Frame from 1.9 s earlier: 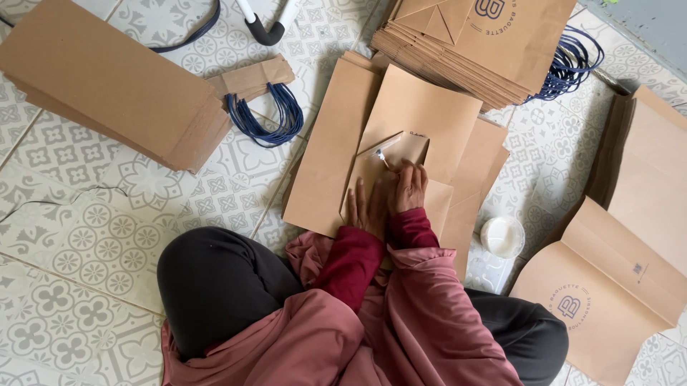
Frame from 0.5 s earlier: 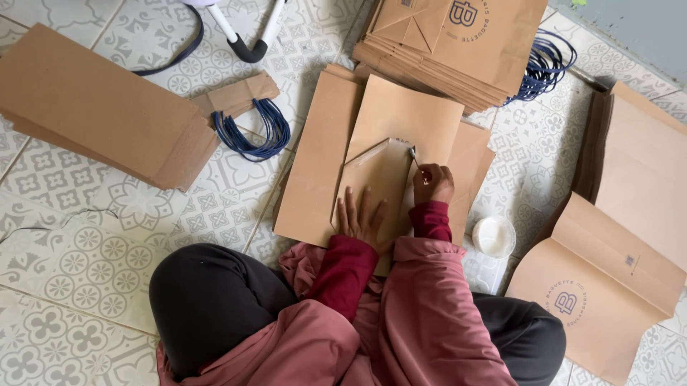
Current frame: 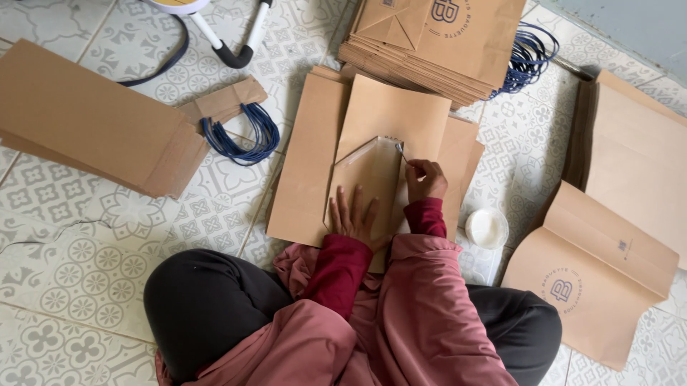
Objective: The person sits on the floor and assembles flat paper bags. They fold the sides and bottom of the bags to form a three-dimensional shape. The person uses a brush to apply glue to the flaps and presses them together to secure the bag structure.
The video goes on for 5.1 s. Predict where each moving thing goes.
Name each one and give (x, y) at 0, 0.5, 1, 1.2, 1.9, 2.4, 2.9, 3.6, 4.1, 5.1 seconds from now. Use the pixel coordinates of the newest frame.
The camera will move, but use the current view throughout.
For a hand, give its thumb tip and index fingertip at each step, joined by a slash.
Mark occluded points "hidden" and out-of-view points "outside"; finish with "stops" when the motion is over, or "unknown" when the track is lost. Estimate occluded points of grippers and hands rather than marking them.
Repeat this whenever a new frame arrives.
small glue brush: (407, 160) (430, 188) (415, 166) (432, 190) (433, 191) (413, 165) (418, 169) (499, 237) (485, 239) (426, 255)
left hand: (392, 239)/(375, 200) (392, 240)/(376, 198) (395, 238)/(378, 197) (394, 241)/(376, 199) (393, 242)/(376, 200) (393, 241)/(378, 200) (392, 242)/(377, 200) (388, 237)/(375, 198) (389, 236)/(374, 199) (392, 238)/(396, 210)
right hand: (408, 167)/(410, 164) (436, 193)/(437, 191) (423, 170)/(423, 166) (437, 195)/(439, 192) (438, 194)/(440, 192) (418, 169)/(419, 166) (422, 172)/(423, 170) (503, 244)/(506, 241) (488, 244)/(490, 241) (430, 258)/(430, 256)

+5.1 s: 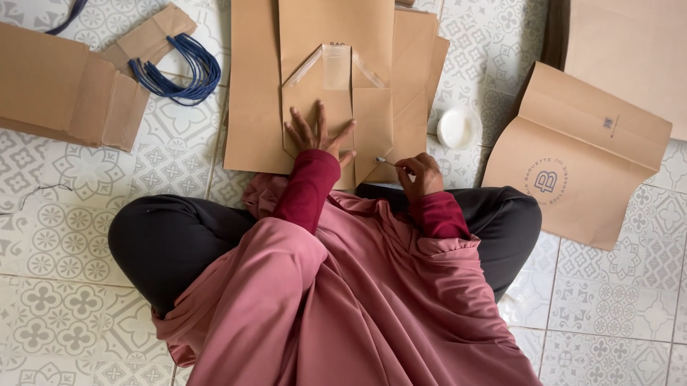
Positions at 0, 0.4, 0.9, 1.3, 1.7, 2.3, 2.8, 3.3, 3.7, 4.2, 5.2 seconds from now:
small glue brush: (394, 165) (372, 182) (375, 178) (394, 163) (395, 159) (396, 160) (383, 174) (397, 160) (364, 183) (364, 184) (358, 188)
left hand: (354, 152)/(354, 122) (352, 149)/(353, 122) (353, 150)/(352, 123) (352, 150)/(351, 123) (352, 151)/(352, 123) (352, 151)/(352, 123) (353, 151)/(352, 124) (353, 151)/(353, 124) (332, 139)/(335, 113) (314, 153)/(323, 129) (314, 154)/(324, 129)
right hand: (398, 167)/(398, 164) (375, 183)/(375, 181) (380, 179)/(380, 176) (398, 167)/(398, 165) (399, 163)/(398, 161) (401, 162)/(399, 160) (389, 177)/(387, 174) (400, 163)/(400, 161) (374, 184)/(372, 180) (370, 185)/(370, 185) (366, 183)/(367, 188)

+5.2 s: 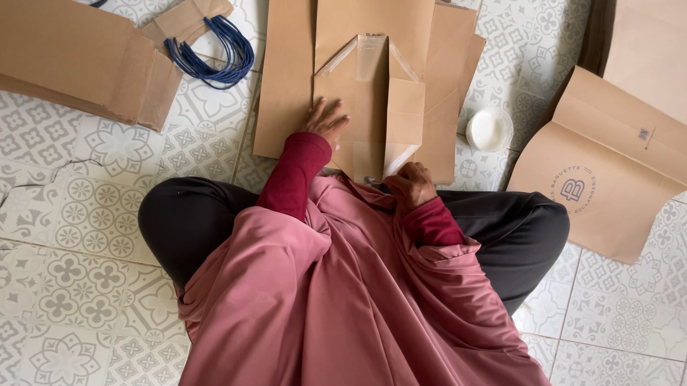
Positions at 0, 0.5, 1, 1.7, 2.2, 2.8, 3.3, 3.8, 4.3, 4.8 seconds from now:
small glue brush: (380, 182) (463, 135) (491, 145) (488, 147) (483, 148) (391, 153) (348, 151) (340, 141) (366, 168) (341, 143)
left hand: (336, 145)/(347, 120) (334, 145)/(345, 119) (333, 144)/(344, 118) (332, 146)/(344, 119) (332, 145)/(344, 119) (328, 135)/(352, 116) (320, 131)/(350, 117) (315, 121)/(340, 114) (323, 119)/(348, 116) (330, 121)/(346, 114)
right hand: (388, 178)/(389, 183) (469, 149)/(467, 145) (496, 150)/(497, 147) (493, 150)/(494, 149) (489, 153)/(488, 153) (400, 156)/(399, 151) (356, 149)/(358, 150) (344, 138)/(346, 141) (371, 166)/(375, 170) (349, 137)/(352, 145)

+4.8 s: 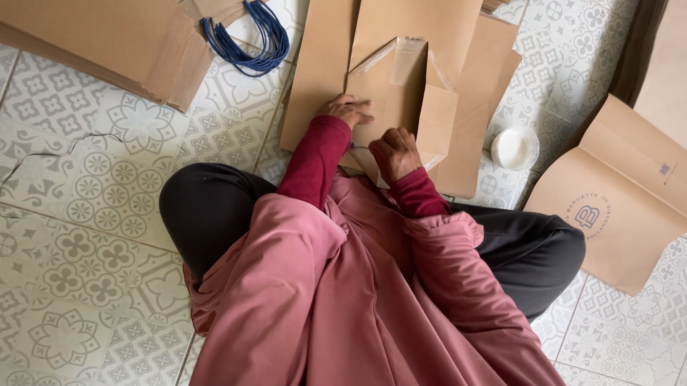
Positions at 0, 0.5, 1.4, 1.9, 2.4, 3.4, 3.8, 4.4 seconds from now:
small glue brush: (365, 148) (380, 161) (377, 167) (386, 177) (365, 149) (532, 162) stops
left hand: (353, 123)/(370, 118) (339, 122)/(366, 122) (339, 122)/(367, 121) (338, 120)/(366, 120) (337, 115)/(364, 115) (357, 101)/(355, 80) (355, 92)/(353, 66) (356, 90)/(368, 73)
right hand: (373, 143)/(375, 151) (388, 159)/(389, 165) (381, 164)/(384, 169) (391, 174)/(393, 181) (370, 148)/(372, 154) (465, 102)/(477, 83) (435, 95)/(441, 75) (435, 105)/(439, 83)

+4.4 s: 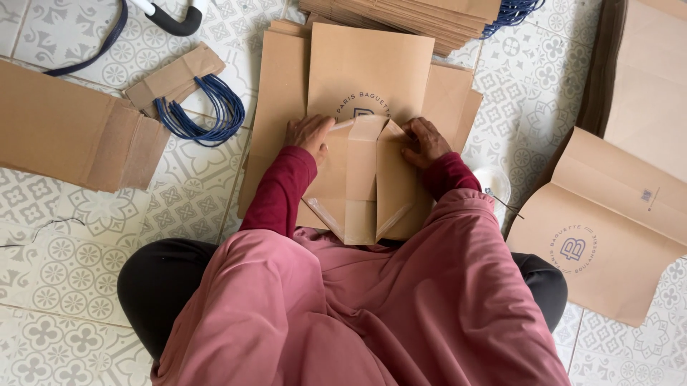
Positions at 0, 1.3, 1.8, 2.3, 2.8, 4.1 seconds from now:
left hand: (322, 145)/(331, 129) (316, 165)/(338, 151) (338, 181)/(350, 171) (333, 236)/(348, 181) (331, 232)/(334, 193) (343, 209)/(334, 197)
right hand: (403, 152)/(404, 131) (401, 157)/(403, 137) (383, 196)/(379, 171) (394, 237)/(395, 197) (393, 229)/(398, 203) (411, 207)/(409, 197)

